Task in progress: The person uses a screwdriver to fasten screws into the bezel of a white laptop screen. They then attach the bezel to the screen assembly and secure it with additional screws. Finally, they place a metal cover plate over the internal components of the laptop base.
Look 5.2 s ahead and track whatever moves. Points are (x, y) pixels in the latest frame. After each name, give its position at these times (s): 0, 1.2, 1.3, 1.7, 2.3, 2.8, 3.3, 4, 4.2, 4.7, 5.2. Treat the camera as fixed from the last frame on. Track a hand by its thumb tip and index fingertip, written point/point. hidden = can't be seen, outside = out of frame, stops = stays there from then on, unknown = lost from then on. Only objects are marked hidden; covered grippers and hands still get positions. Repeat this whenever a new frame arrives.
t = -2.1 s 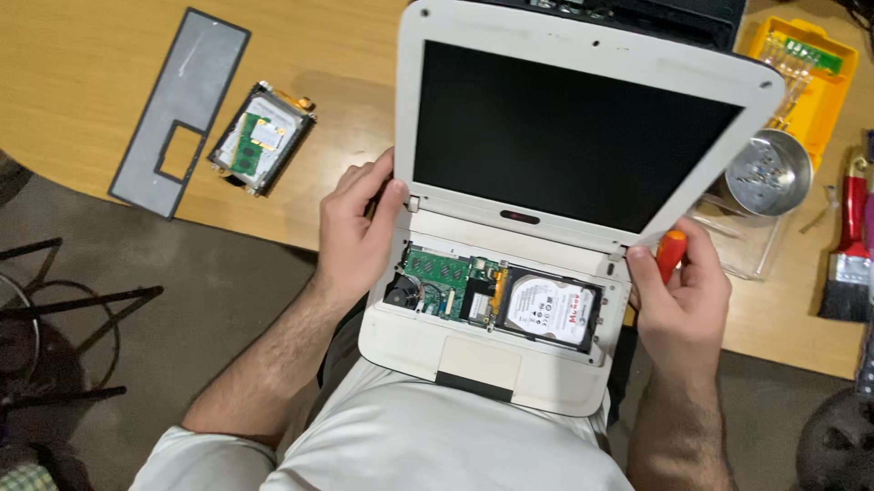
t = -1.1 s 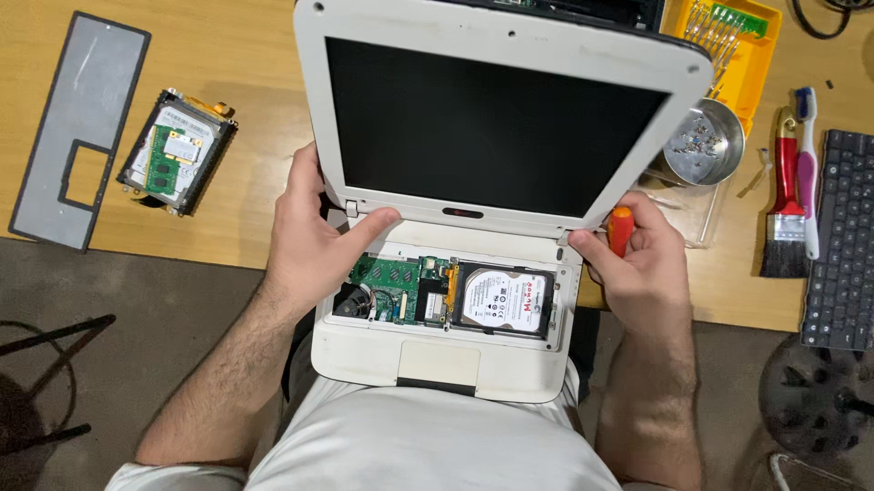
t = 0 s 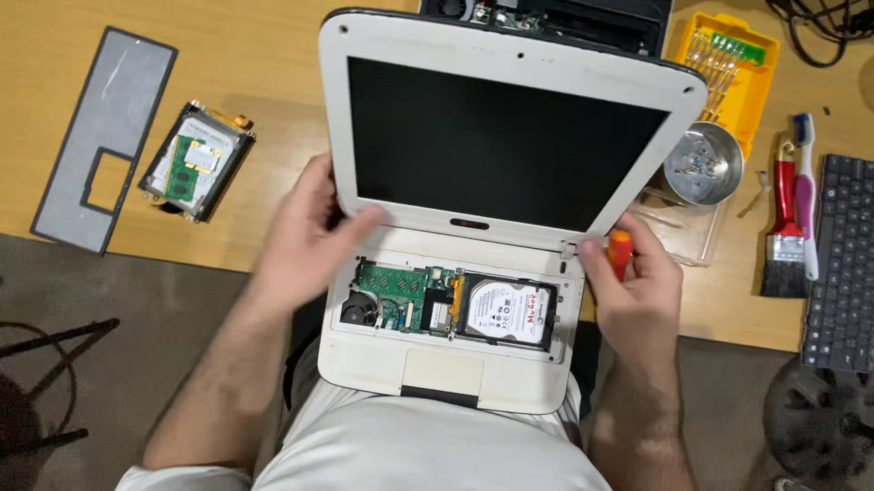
red and orange screwdriver: (619, 254) (659, 232) (658, 230) (665, 227) (683, 210) (697, 195) (715, 181) (743, 158) (755, 151) (752, 147) (758, 130)
left hand: (384, 212)/(366, 155) (346, 158)/(360, 135) (349, 156)/(365, 140) (350, 138)/(365, 113) (353, 111)/(371, 83) (353, 105)/(371, 68) (350, 86)/(372, 63) (345, 37)/(365, 72) (350, 43)/(373, 17) (348, 25)/(386, 41) (403, 34)/(398, 20)
right hand: (583, 243)/(586, 215) (624, 212)/(628, 194) (624, 211)/(629, 193) (632, 206)/(647, 202) (643, 184)/(658, 162) (658, 171)/(675, 170) (670, 146)/(682, 131) (701, 120)/(709, 114) (708, 112)/(726, 104) (707, 110)/(716, 101) (679, 104)/(710, 80)

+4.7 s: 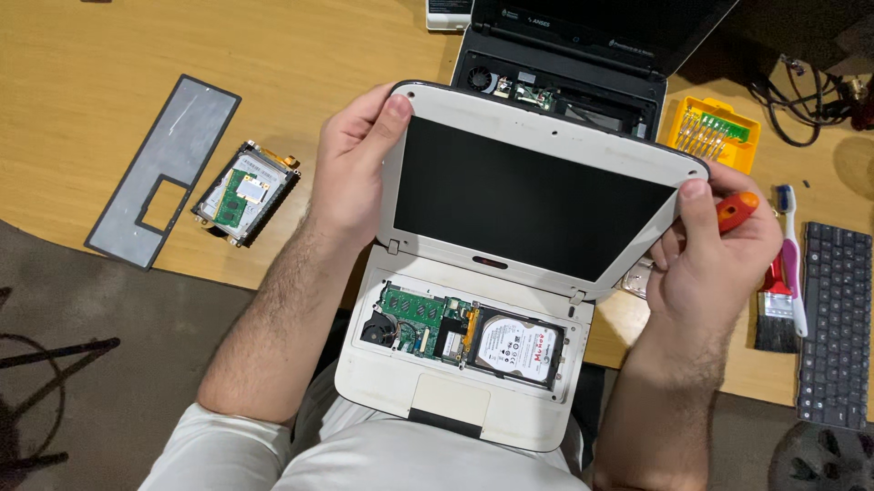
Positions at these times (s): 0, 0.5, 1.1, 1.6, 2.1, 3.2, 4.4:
white laptop: (497, 255) (494, 261) (484, 333) (497, 334) (460, 342) (484, 335) (485, 329)
red and orange screwdriver: (732, 213) (736, 199) (713, 428) (713, 430) (706, 422) (621, 428) (680, 373)
left hand: (406, 98)/(432, 110) (448, 107)/(445, 96) (414, 340)/(416, 306) (419, 341)/(416, 306) (389, 322)/(392, 307) (478, 330)/(478, 319) (346, 271)/(389, 248)
right hand: (693, 180)/(701, 174) (670, 174)/(694, 157) (639, 384)/(654, 372) (638, 379)/(644, 366) (639, 368)/(662, 356) (592, 360)/(588, 335) (646, 318)/(646, 311)

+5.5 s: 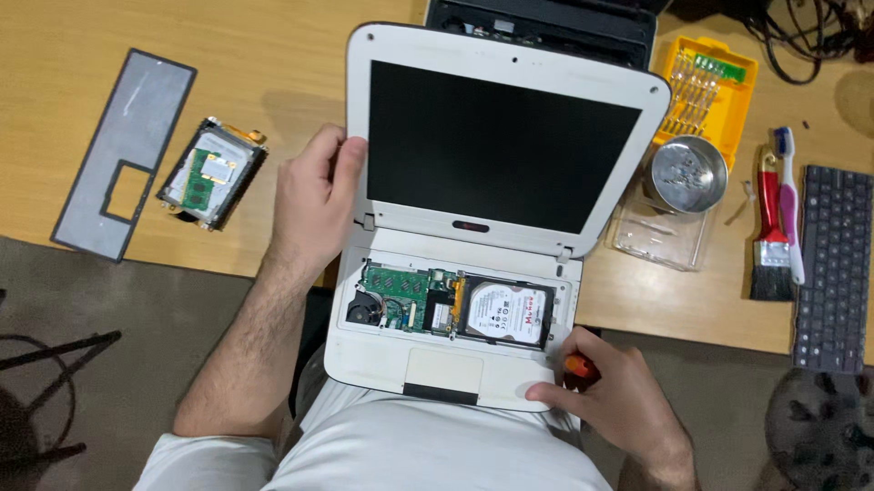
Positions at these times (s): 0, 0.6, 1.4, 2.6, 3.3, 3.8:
white laptop: (478, 218) (462, 224) (460, 228) (460, 235) (454, 222) (456, 221)
red and orange screwdriver: (579, 368) (721, 333) (687, 272) (429, 292) (408, 294) (407, 294)
left hand: (357, 140)/(348, 172) (356, 202)/(355, 162) (341, 189)/(355, 173) (362, 252)/(353, 174) (367, 256)/(362, 179) (370, 251)/(363, 179)
right hand: (529, 395)/(566, 374) (731, 334)/(690, 310) (663, 255)/(690, 262) (394, 300)/(411, 284) (379, 290)/(396, 281) (380, 290)/(388, 276)

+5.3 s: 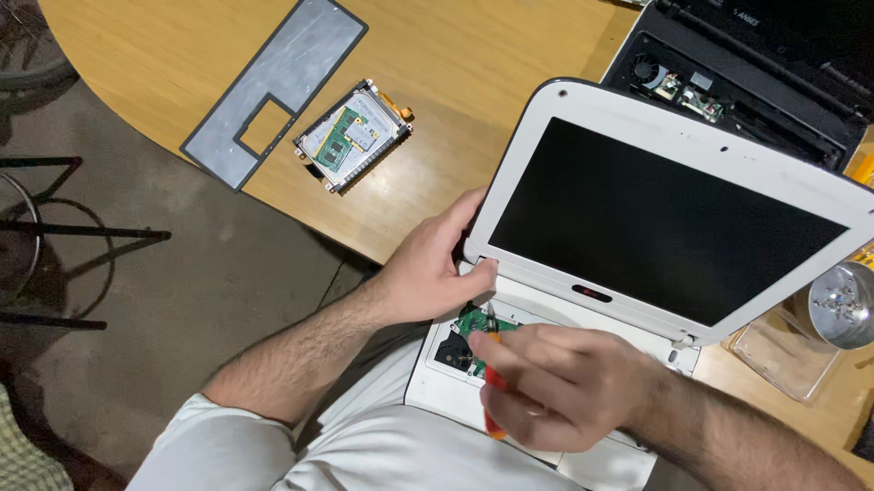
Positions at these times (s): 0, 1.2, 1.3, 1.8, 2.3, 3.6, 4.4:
red and orange screwdriver: (494, 375) (498, 337) (497, 333) (482, 324) (492, 326) (490, 327) (476, 326)
left hand: (488, 263)/(506, 196) (488, 264)/(508, 205) (488, 262)/(508, 206) (488, 263)/(509, 205) (487, 263)/(505, 209) (496, 271)/(505, 195) (488, 310)/(495, 310)
right hand: (490, 399)/(499, 393) (472, 364)/(478, 302) (485, 358)/(468, 361) (478, 370)/(448, 355) (490, 388)/(458, 367) (465, 393)/(461, 366) (460, 359)/(450, 331)

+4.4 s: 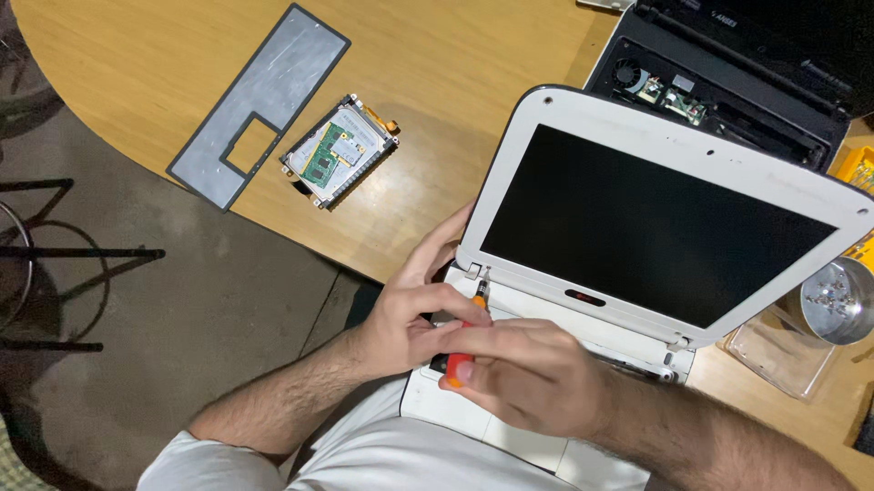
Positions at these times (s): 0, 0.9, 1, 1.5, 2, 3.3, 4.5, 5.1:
white laptop: (597, 285) (598, 285) (597, 286) (598, 287) (595, 288) (572, 284) (589, 291) (611, 310)
red and orange screwdriver: (467, 341) (469, 343) (471, 337) (472, 338) (468, 339) outside outside (780, 258)
left hand: (478, 325)/(486, 323) (483, 307)/(498, 314) (473, 314)/(507, 307) (481, 319)/(513, 297) (485, 319)/(504, 311) (478, 254)/(476, 168) (496, 268)/(487, 175) (576, 112)/(625, 96)
right hand: (452, 375)/(441, 347) (443, 377)/(450, 363) (455, 378)/(440, 380) (453, 386)/(452, 353) (451, 387)/(453, 360) outside outside (766, 256)/(853, 225)

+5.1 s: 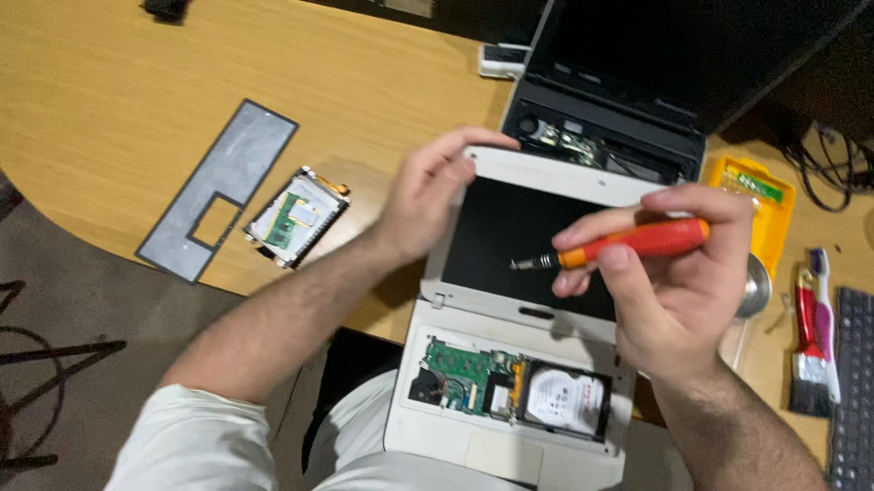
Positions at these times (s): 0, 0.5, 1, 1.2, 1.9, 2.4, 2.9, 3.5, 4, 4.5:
white laptop: (533, 311) (497, 326) (502, 324) (507, 324) (506, 324) (505, 322) stops
red and orange screwdriver: (621, 244) (580, 249) (554, 267) (553, 264) (558, 269) (555, 271) (567, 326) (509, 346) (504, 328) (477, 322)
left hand: (475, 160)/(510, 144) (449, 215)/(514, 189) (464, 241)/(514, 205) (474, 238)/(511, 206) (471, 229)/(513, 207) (475, 231)/(517, 209) (466, 224)/(516, 210) stops
right hand: (612, 245)/(657, 214) (569, 242)/(631, 224) (534, 267)/(600, 263) (531, 269)/(594, 262) (537, 272)/(612, 271) (535, 273)/(603, 279) (534, 320)/(530, 280) (508, 396)/(494, 313) (509, 370)/(495, 287) (457, 348)/(468, 281)

